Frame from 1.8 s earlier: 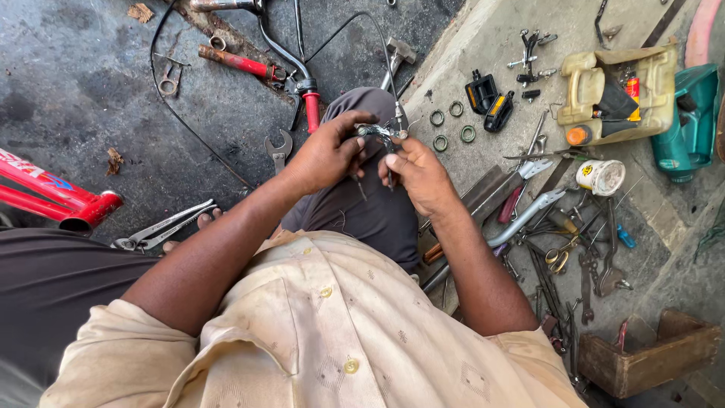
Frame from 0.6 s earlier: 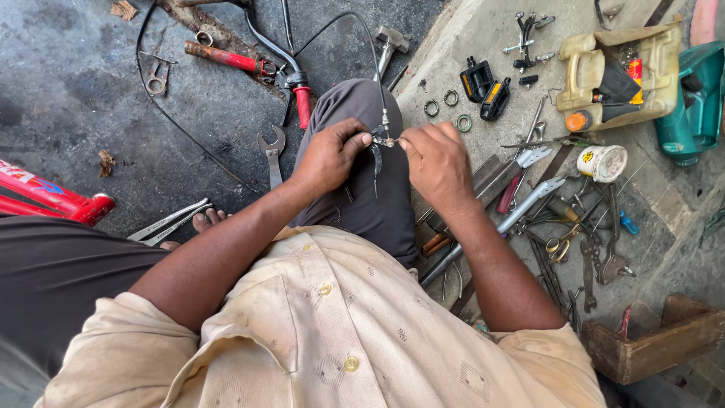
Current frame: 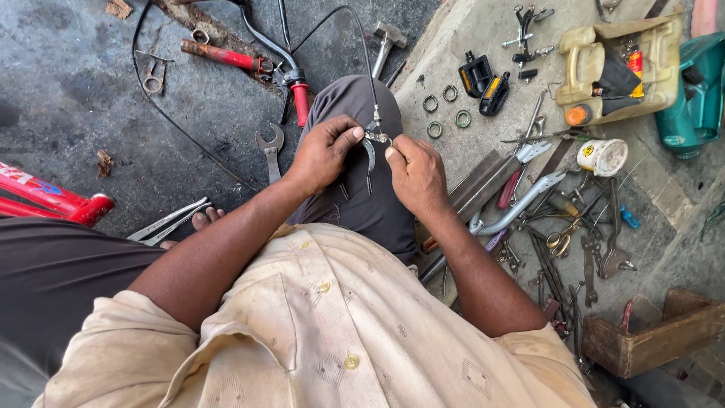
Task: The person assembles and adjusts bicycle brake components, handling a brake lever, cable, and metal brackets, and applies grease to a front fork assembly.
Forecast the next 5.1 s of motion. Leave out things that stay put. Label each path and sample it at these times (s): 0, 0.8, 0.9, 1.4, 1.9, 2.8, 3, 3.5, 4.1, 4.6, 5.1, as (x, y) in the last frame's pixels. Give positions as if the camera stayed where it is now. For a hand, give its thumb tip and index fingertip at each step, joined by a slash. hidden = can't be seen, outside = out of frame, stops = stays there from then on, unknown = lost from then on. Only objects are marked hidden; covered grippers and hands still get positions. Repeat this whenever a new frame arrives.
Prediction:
metal brake caliper with black cable: (373, 137) (394, 177) (406, 190) (391, 183) (371, 178) (431, 133) (426, 117) (383, 34) outside outside outside
black handlebar with red grips and brake lever: (244, 7) (244, 7) (244, 7) (244, 7) (255, 2) outside outside outside outside (136, 1) outside
left hand: (360, 133)/(359, 139) (385, 171)/(382, 162) (398, 186)/(395, 176) (380, 168)/(379, 162) (309, 105)/(286, 106) (207, 98)/(193, 76) (193, 121)/(179, 104) (173, 127)/(160, 117) (172, 125)/(161, 114) (172, 123)/(162, 109) (175, 121)/(166, 108)
right hand: (388, 146)/(394, 152) (417, 112)/(405, 106) (416, 99)/(399, 102) (419, 76)/(407, 69) (375, 85)/(361, 80) (446, 31)/(434, 20) (419, 1)/outside outside (200, 86)/(206, 83) (197, 79)/(201, 78) (200, 92)/(205, 102)

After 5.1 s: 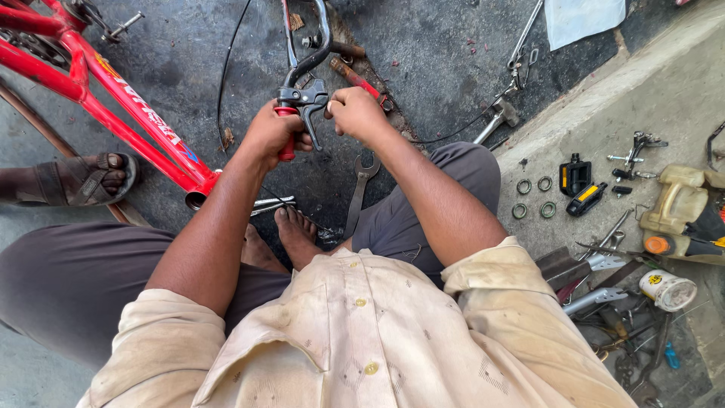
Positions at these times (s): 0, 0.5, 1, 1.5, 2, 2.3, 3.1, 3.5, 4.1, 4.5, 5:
metal brake caliper with black cable: (517, 77) (519, 80) (518, 75) (526, 71) (526, 78) (528, 103) (551, 116) (542, 126) (538, 129) hidden hidden
black handlebar with red grips and brake lever: (324, 23) (325, 20) (323, 21) (328, 17) (332, 20) (354, 44) (438, 121) (440, 124) (429, 133) (424, 143) (410, 143)
left hand: (302, 126)/(299, 113) (304, 126)/(304, 114) (307, 127)/(302, 113) (308, 126)/(304, 112) (314, 112)/(301, 78) (327, 36)/outside (529, 16)/outside (522, 27)/outside (511, 40)/outside (492, 47)/(472, 0) (473, 41)/outside
right hand: (332, 109)/(331, 118) (337, 108)/(334, 109) (335, 110)/(338, 116) (338, 111)/(338, 111) (350, 101)/(351, 101) (401, 58)/(391, 58) (585, 11)/(585, 5) (564, 27)/(561, 32) (552, 37)/(550, 39) (520, 61)/(518, 55) (487, 76)/(489, 62)

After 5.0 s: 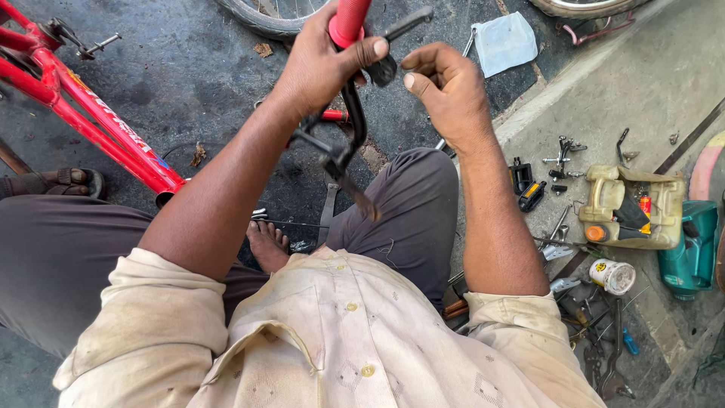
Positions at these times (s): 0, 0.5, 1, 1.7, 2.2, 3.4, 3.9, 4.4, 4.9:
metal brake caliper with black cable: hidden hidden hidden (445, 99) (465, 149) (385, 178) (392, 184) (380, 188) (349, 189)
black handlebar with red grips and brake lever: (351, 142) (342, 147) (349, 146) (359, 90) (377, 14) (327, 89) stops
left hand: (386, 49)/(365, 21) (363, 43)/(341, 18) (367, 55)/(346, 34) (350, 42)/(331, 35) outside (365, 190)/(374, 175) (372, 190)/(379, 146) (377, 199)/(360, 157) (337, 202)/(322, 197)
right hand: (404, 80)/(403, 69) (404, 99)/(402, 94) (397, 93)/(395, 84) (441, 121)/(430, 111) (475, 125)/(481, 137) (392, 200)/(386, 172) (405, 186)/(391, 190) (391, 193)/(387, 183) (354, 204)/(353, 187)

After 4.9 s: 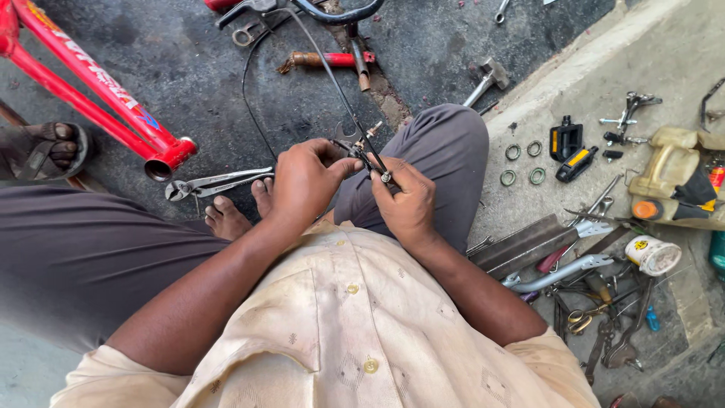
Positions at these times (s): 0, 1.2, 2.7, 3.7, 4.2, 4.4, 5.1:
metal brake caliper with black cable: (367, 156) (360, 167) (380, 161) (380, 177) (374, 179) stops
left hand: (352, 169)/(336, 162) (361, 172)/(358, 163) (374, 162)/(375, 158) (379, 169)/(376, 165) (376, 171)/(375, 170) (375, 172)/(374, 172) (375, 174)/(372, 176)
right hand: (372, 175)/(372, 156) (374, 169)/(378, 160) (393, 176)/(399, 177) (400, 173)/(406, 154) (391, 181)/(396, 167) (391, 184)/(396, 176) (386, 187)/(390, 175)

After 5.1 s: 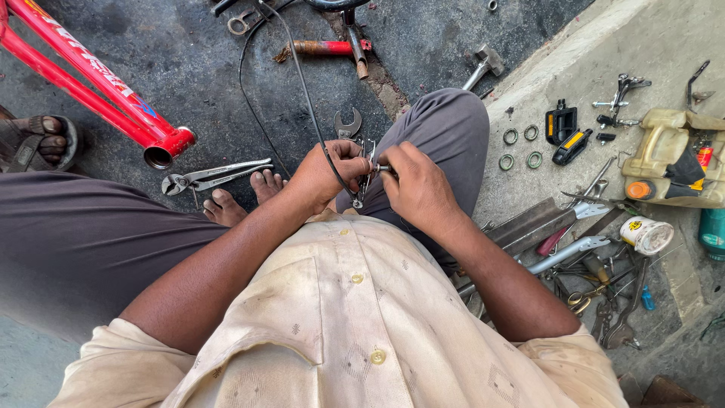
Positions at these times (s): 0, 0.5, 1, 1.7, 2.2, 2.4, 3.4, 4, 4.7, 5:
right hand: (383, 178)/(387, 165) (386, 172)/(388, 157) (390, 168)/(384, 155) (379, 174)/(384, 168) (379, 171)/(384, 164) (380, 168)/(383, 165) (380, 171)/(382, 167) (380, 173)/(385, 173) (385, 171)/(380, 157) (398, 139)/(393, 130)

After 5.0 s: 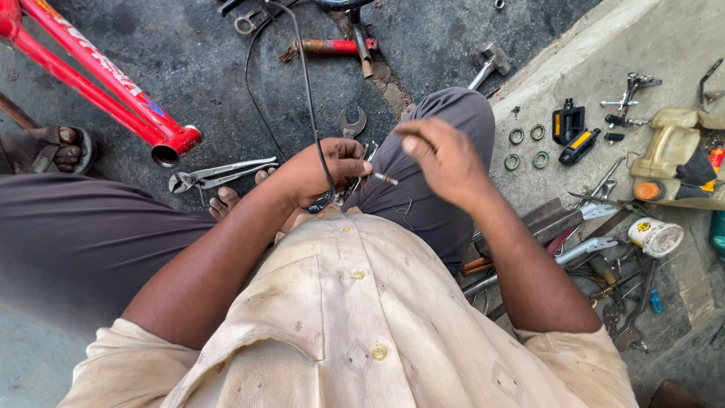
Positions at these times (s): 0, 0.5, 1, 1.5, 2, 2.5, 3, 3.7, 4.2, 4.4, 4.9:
metal brake caliper with black cable: (362, 172) (355, 184) (353, 174) (381, 140) (378, 135) (366, 183) (361, 205) (362, 205) (366, 189) (374, 167) (394, 162)
left hand: (369, 169)/(359, 172) (363, 172)/(367, 177) (363, 154)/(374, 162) (333, 116)/(384, 146) (359, 151)/(356, 166) (363, 202)/(365, 202) (360, 229)/(358, 205) (356, 222)/(366, 188) (357, 206)/(365, 166) (359, 193)/(363, 148) (389, 210)/(374, 122)
right hand: (401, 139)/(396, 130) (387, 167)/(380, 166) (385, 146)/(378, 148) (422, 115)/(411, 106) (414, 134)/(399, 125) (373, 191)/(360, 176) (374, 220)/(376, 214) (364, 218)/(374, 202) (371, 196)/(367, 178) (383, 178)/(373, 147) (424, 112)/(407, 96)

